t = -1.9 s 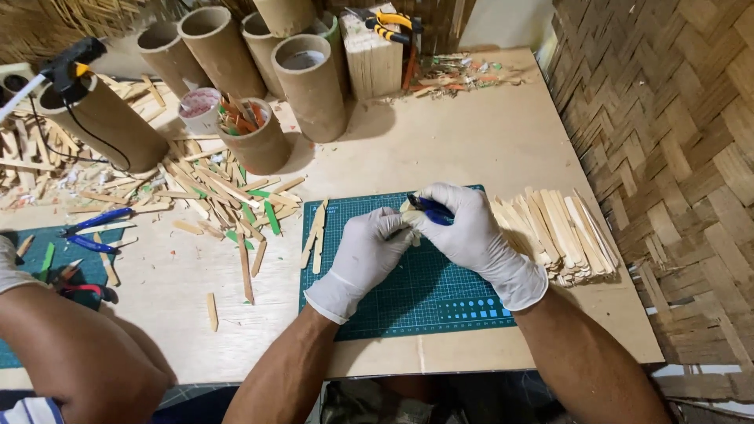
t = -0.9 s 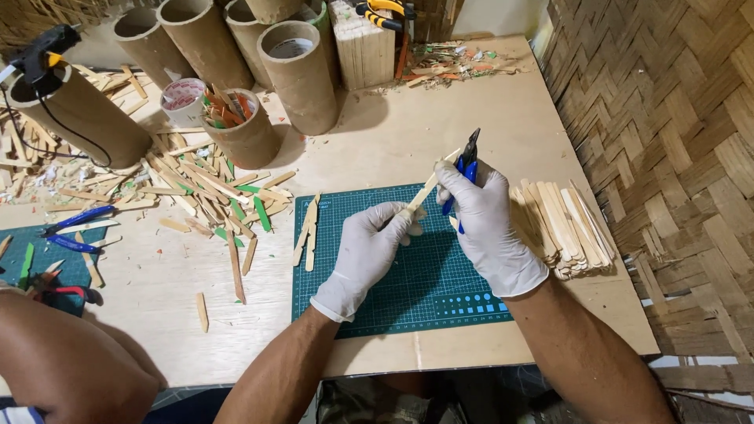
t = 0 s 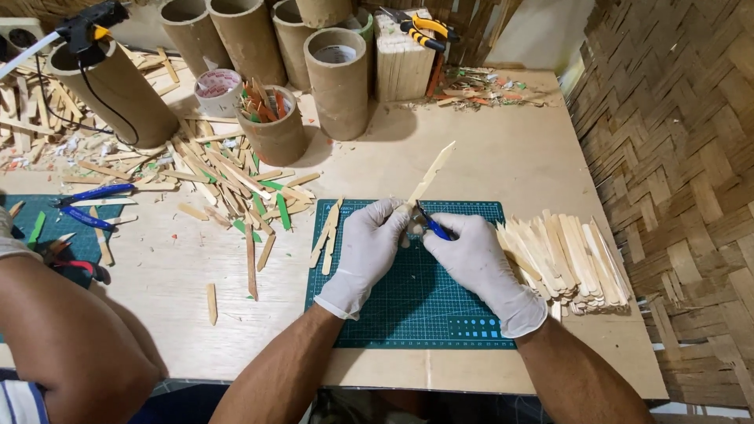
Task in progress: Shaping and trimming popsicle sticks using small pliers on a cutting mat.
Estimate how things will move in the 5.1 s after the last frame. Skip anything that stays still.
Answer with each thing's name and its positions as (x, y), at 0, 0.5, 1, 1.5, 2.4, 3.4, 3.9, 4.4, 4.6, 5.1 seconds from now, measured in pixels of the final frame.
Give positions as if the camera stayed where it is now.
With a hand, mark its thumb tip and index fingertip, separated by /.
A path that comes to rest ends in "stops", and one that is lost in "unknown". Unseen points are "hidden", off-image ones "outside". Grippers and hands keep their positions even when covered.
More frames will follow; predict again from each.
blue-handled cutting pliers: (434, 225) (433, 227) (434, 229) (453, 213) (478, 201) (446, 242) stops
pointed notched popsicle stick: (429, 177) (429, 179) (428, 178) (426, 176) (428, 184) (439, 213) stops
left hand: (412, 207)/(420, 216) (412, 210)/(420, 218) (414, 212)/(422, 216) (406, 209)/(414, 215) (398, 210)/(402, 211) (408, 228)/(409, 230) stops
right hand: (427, 232)/(419, 234) (422, 228)/(427, 250) (423, 226)/(432, 253) (423, 226)/(432, 237) (452, 207)/(463, 214) (432, 263)/(432, 249) (431, 262)/(431, 249) (427, 262)/(427, 247) (428, 261)/(427, 247) (429, 257)/(434, 244)

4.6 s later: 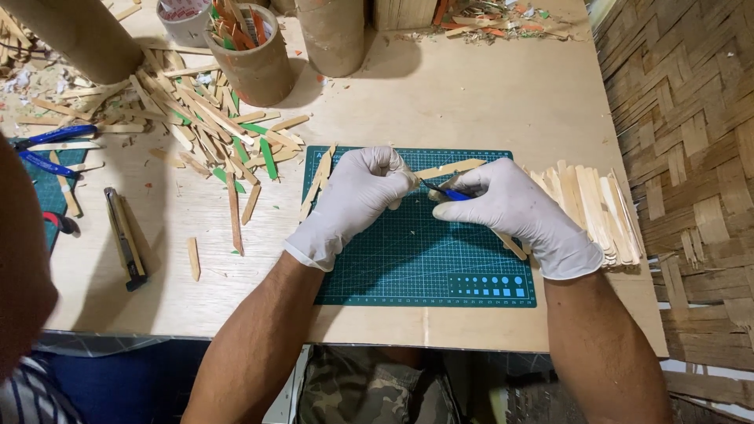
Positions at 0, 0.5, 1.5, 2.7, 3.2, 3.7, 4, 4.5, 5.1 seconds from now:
blue-handled cutting pliers: (449, 193) (451, 191) (506, 144) (508, 138) (502, 137) (490, 146) (500, 139) (490, 146) (483, 148)
pointed notched popsicle stick: (447, 168) (443, 166) (438, 129) (448, 180) (434, 161) (432, 164) (430, 164) (446, 177) (448, 167)
left hand: (409, 186)/(411, 187) (411, 183)/(409, 185) (406, 158)/(403, 165) (450, 202)/(453, 198) (442, 184)/(444, 174) (430, 186)/(438, 167) (427, 188)/(436, 170) (444, 197)/(455, 184) (442, 197)/(442, 181)
right hand: (431, 215)/(430, 200) (432, 211)/(438, 197) (473, 153)/(482, 161) (470, 143)/(477, 134) (457, 143)/(477, 144) (456, 152)/(461, 143) (469, 140)/(469, 127) (460, 150)/(465, 140) (450, 156)/(458, 149)

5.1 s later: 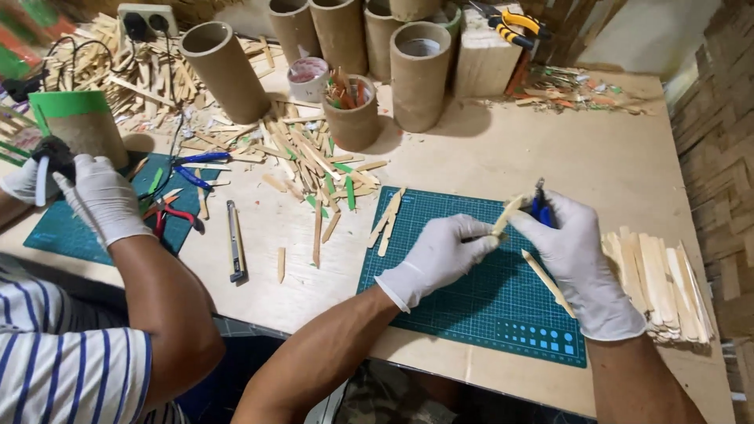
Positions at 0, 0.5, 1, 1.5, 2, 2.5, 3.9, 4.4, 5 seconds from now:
blue-handled cutting pliers: (540, 206) (607, 189) (585, 202) (537, 251) (554, 229) (609, 222) (604, 224) (620, 220) (637, 229)
pointed notched popsicle stick: (504, 219) (404, 206) (391, 214) (387, 216) (388, 217) (452, 204) (478, 202) (480, 208) (489, 215)
pointed notched popsicle stick: (508, 216) (398, 220) (394, 220) (390, 220) stops
left hand: (497, 246)/(498, 231) (398, 216)/(399, 208) (407, 220)/(389, 203) (397, 216)/(384, 204) (383, 198)/(383, 189) (461, 204)/(459, 184) (482, 200)/(482, 202) (481, 207)/(486, 204) (487, 211)/(493, 211)
right hand: (507, 210)/(515, 204) (583, 193)/(584, 188) (576, 213)/(573, 205) (534, 271)/(537, 273) (543, 251)/(548, 254) (585, 245)/(590, 239) (583, 237)/(587, 232) (591, 231)/(599, 227) (620, 247)/(621, 241)

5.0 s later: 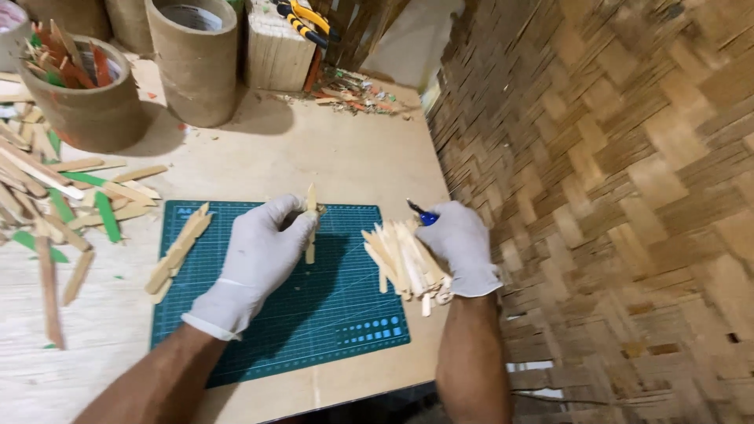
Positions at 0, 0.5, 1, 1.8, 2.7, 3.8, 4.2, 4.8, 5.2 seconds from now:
blue-handled cutting pliers: (425, 216) (430, 213) (394, 194) (355, 210) (346, 217) stops
plain popsicle stick: hidden hidden (359, 216) (324, 220) (320, 220) stops
left hand: (309, 218)/(315, 217) (313, 222)/(318, 224) (323, 223)/(321, 212) (322, 231)/(324, 212) (320, 236)/(321, 218) (328, 238)/(325, 216) (325, 237)/(323, 219) (317, 240)/(317, 225) (317, 238)/(319, 225)
right hand: (417, 232)/(416, 226) (422, 233)/(418, 226) (366, 196)/(369, 187) (331, 209)/(334, 198) (317, 223)/(323, 207) stops

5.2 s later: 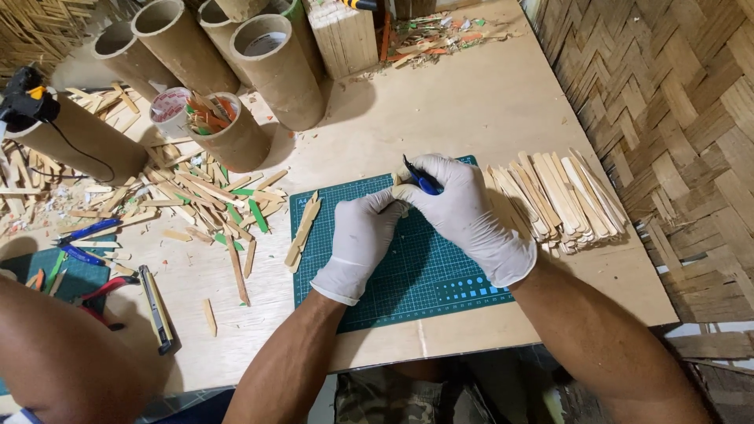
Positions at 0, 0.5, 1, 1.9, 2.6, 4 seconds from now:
blue-handled cutting pliers: (422, 179) (430, 174) (429, 175) (431, 172) (433, 165) (422, 181)
pointed notched popsicle stick: (399, 193) (404, 191) (404, 182) (405, 175) (400, 180) (397, 182)
plain popsicle stick: (401, 190) (405, 187) (405, 180) (406, 173) (402, 177) (398, 180)
left hand: (408, 203)/(408, 190) (414, 201)/(413, 188) (414, 195)/(410, 179) (413, 195)/(422, 191) (397, 180)/(406, 183) (392, 182)/(400, 167)

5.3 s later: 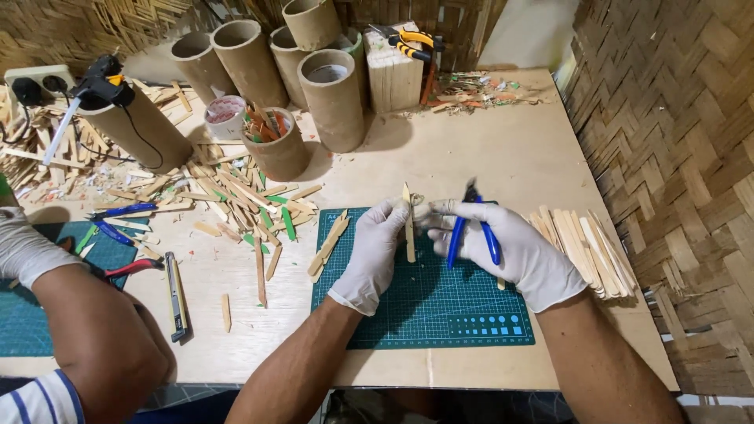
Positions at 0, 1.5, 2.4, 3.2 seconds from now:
blue-handled cutting pliers: (472, 224) (428, 225) (437, 221) (441, 215)
pointed notched popsicle stick: (409, 223) (395, 208) (398, 213) (395, 195)
plain popsicle stick: (410, 225) (396, 210) (400, 216) (398, 197)
left hand: (410, 200)/(416, 202) (392, 195)/(399, 191) (381, 190)/(392, 189) (396, 198)/(405, 188)
right hand: (442, 206)/(425, 205) (407, 234)/(410, 236) (417, 242)/(419, 246) (414, 226)/(425, 213)

